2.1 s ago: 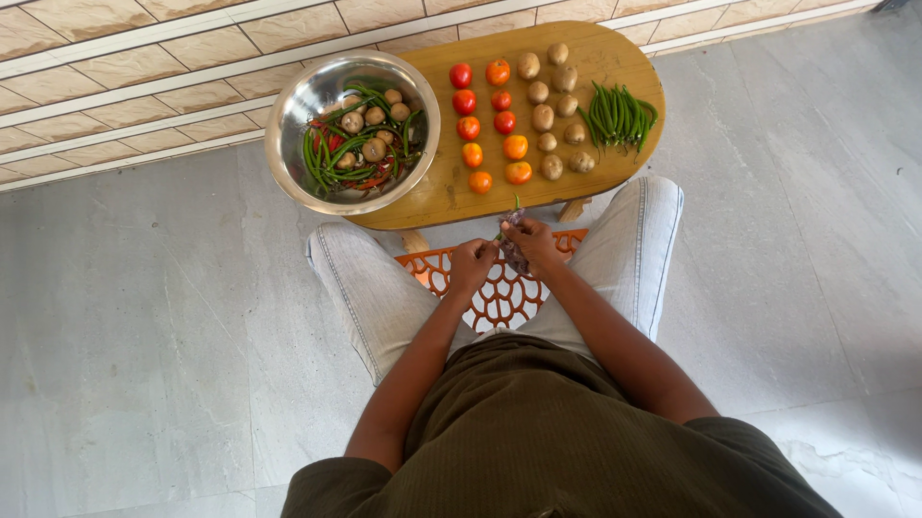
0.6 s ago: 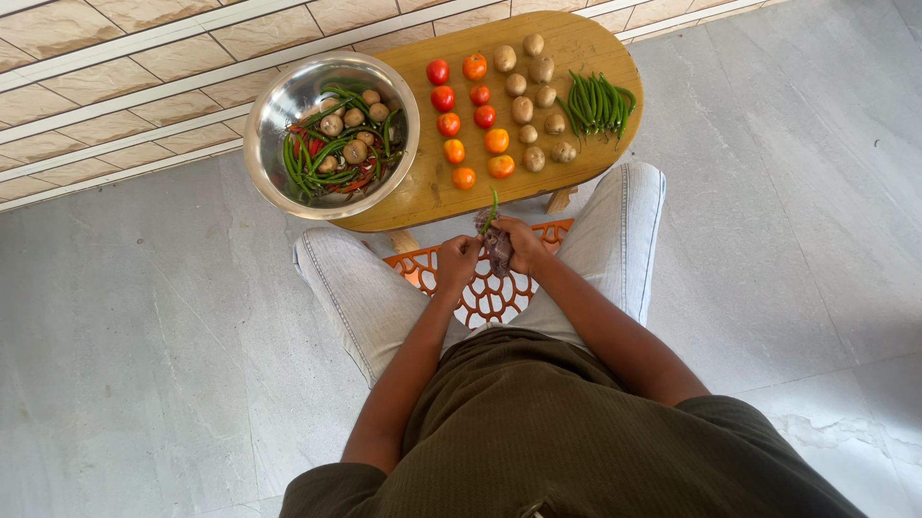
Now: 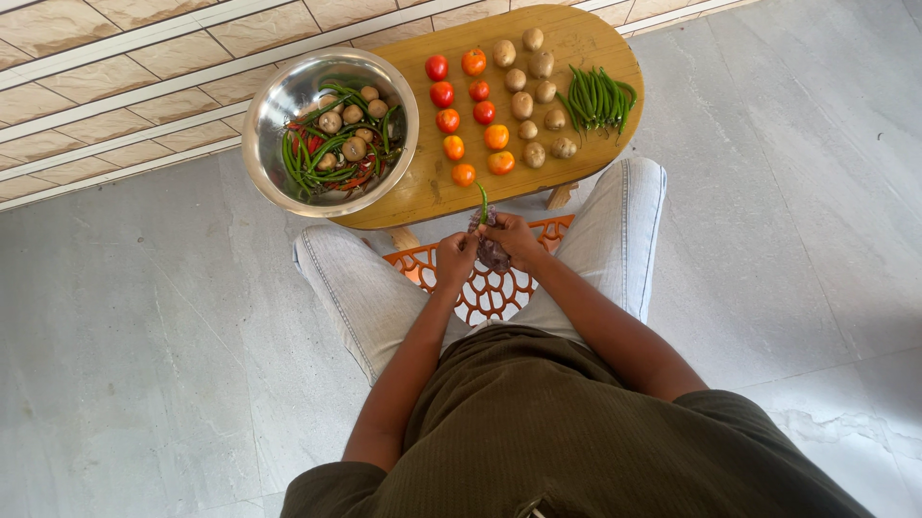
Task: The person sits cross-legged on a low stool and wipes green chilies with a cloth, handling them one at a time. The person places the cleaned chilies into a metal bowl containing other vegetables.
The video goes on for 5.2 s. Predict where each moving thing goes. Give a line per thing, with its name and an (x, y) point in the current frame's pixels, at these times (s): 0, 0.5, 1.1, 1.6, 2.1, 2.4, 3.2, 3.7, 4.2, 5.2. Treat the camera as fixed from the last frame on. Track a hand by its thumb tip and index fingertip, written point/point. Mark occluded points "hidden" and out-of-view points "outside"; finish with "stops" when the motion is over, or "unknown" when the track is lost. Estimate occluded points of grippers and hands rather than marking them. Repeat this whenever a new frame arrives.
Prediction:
purple checkered cloth: (491, 248) (489, 244) (496, 242) (496, 236) (495, 243) (511, 227) (498, 245) (512, 225) (501, 238) (503, 238)
right hand: (483, 225)/(480, 224) (485, 227)/(473, 220) (487, 220)/(485, 220) (487, 220)/(487, 224) (485, 223)/(483, 228) (507, 201)/(508, 204) (487, 218)/(483, 221) (509, 198)/(505, 204) (495, 208)/(487, 213) (517, 206)/(507, 211)

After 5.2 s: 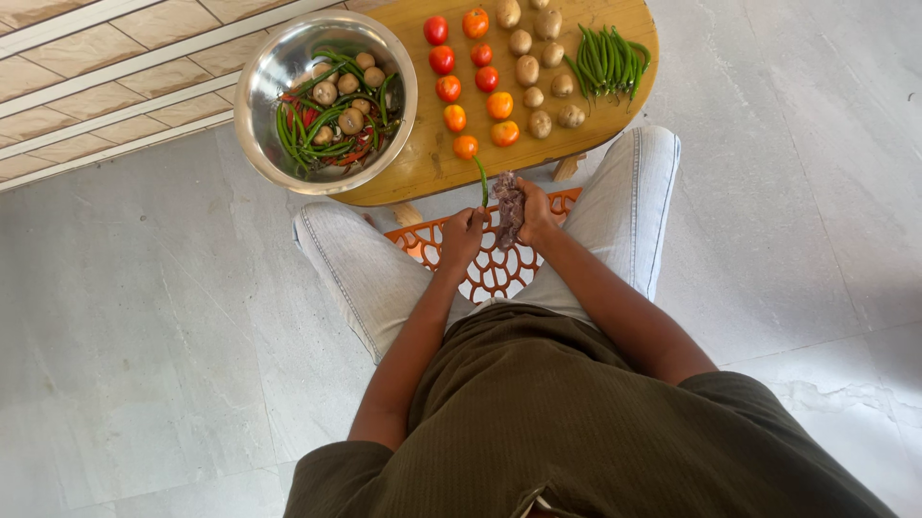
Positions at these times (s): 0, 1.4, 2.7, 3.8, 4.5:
purple checkered cloth: (507, 209) (496, 209) (531, 194) (505, 202) (498, 188)
right hand: (522, 175)/(511, 180) (496, 180)/(486, 182) (540, 156)/(528, 160) (507, 197)/(496, 168) (512, 177)/(503, 174)

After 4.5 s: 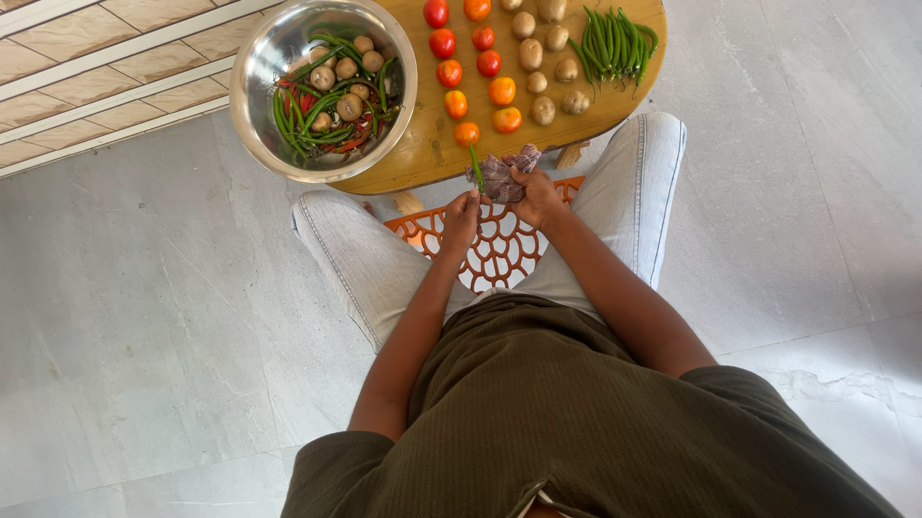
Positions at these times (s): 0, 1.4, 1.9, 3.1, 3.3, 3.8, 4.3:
green chili: (475, 168) (478, 165) (482, 166) (508, 182) (518, 181) (472, 166) (574, 80)
purple checkered cloth: (501, 177) (493, 179) (495, 177) (530, 162) (549, 151) (501, 183) (583, 105)
left hand: (475, 190)/(489, 207) (483, 194)/(485, 218) (484, 196)/(486, 214) (494, 202)/(493, 222) (498, 204)/(496, 226) (480, 194)/(484, 214) (479, 189)/(480, 185)
right hand: (516, 165)/(505, 163) (489, 185)/(489, 174) (487, 188)/(488, 173) (523, 160)/(530, 147) (543, 148)/(554, 139) (484, 185)/(484, 187) (550, 112)/(562, 124)

